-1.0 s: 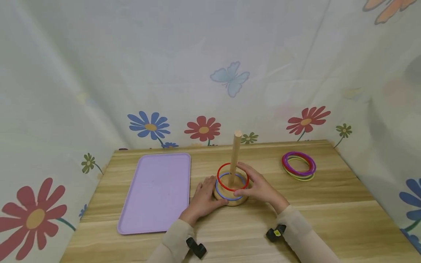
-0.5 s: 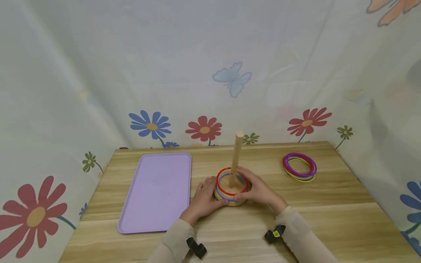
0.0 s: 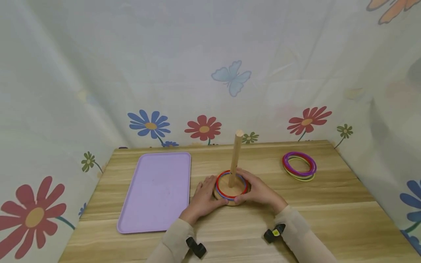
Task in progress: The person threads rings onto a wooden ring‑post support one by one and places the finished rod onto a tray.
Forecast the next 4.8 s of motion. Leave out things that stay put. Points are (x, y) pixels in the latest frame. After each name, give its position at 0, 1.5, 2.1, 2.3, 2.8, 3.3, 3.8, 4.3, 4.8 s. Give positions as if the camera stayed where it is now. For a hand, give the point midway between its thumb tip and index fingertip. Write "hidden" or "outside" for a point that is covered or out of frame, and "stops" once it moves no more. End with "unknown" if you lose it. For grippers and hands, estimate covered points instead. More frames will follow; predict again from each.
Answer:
right hand: (229, 183) (228, 184) (229, 185) (229, 184) (242, 175) (263, 167) (284, 160) (298, 159) (297, 161)

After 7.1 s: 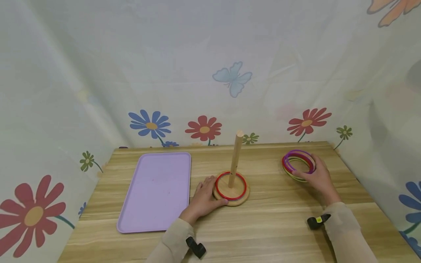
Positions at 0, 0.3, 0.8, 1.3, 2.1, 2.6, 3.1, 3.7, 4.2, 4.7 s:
purple plastic ring: (299, 162) (298, 159) (296, 157) (293, 154) (291, 148) (290, 140) (288, 131) (274, 124) (259, 126) (245, 133)
right hand: (296, 161) (293, 158) (290, 155) (288, 153) (287, 148) (286, 140) (285, 134) (270, 127) (256, 129) (243, 136)

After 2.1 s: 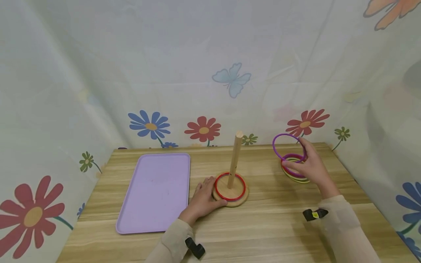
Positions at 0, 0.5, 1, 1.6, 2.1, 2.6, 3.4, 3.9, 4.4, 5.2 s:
purple plastic ring: (289, 148) (289, 140) (287, 132) (274, 124) (259, 126) (244, 133) (237, 150) (236, 158) (235, 165) (235, 176)
right hand: (285, 149) (285, 141) (284, 134) (270, 128) (255, 129) (243, 136) (235, 150) (232, 158) (231, 165) (231, 176)

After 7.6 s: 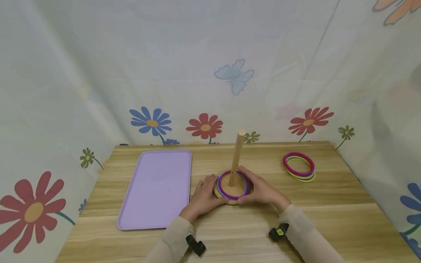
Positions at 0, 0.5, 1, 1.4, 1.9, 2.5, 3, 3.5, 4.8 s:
right hand: (233, 181) (249, 180) (276, 166) (295, 162) (302, 159) (295, 159) stops

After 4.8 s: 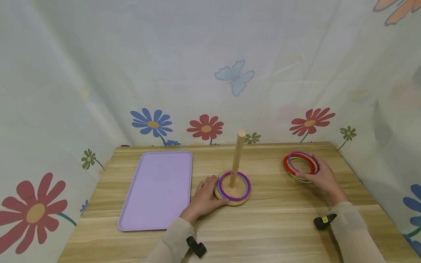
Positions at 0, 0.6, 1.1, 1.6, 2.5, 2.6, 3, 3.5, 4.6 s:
purple plastic ring: (303, 164) (301, 163) (299, 161) (297, 158) (294, 153) (293, 152) (292, 148) (291, 144) (280, 131)
right hand: (298, 162) (296, 162) (294, 160) (291, 157) (289, 153) (289, 152) (288, 149) (286, 144) (276, 133)

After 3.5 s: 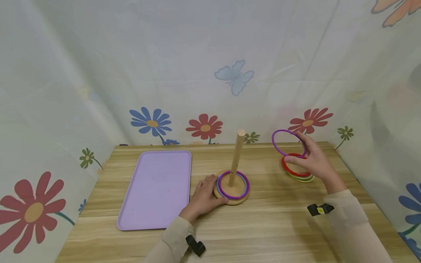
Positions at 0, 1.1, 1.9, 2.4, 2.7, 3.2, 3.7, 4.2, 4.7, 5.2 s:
purple plastic ring: (289, 143) (279, 131) (265, 128) (251, 134) (247, 139) (241, 150) (238, 160) (237, 172) (236, 180) (236, 181)
right hand: (285, 144) (275, 133) (261, 131) (248, 136) (244, 141) (238, 151) (235, 159) (232, 170) (231, 178) (230, 179)

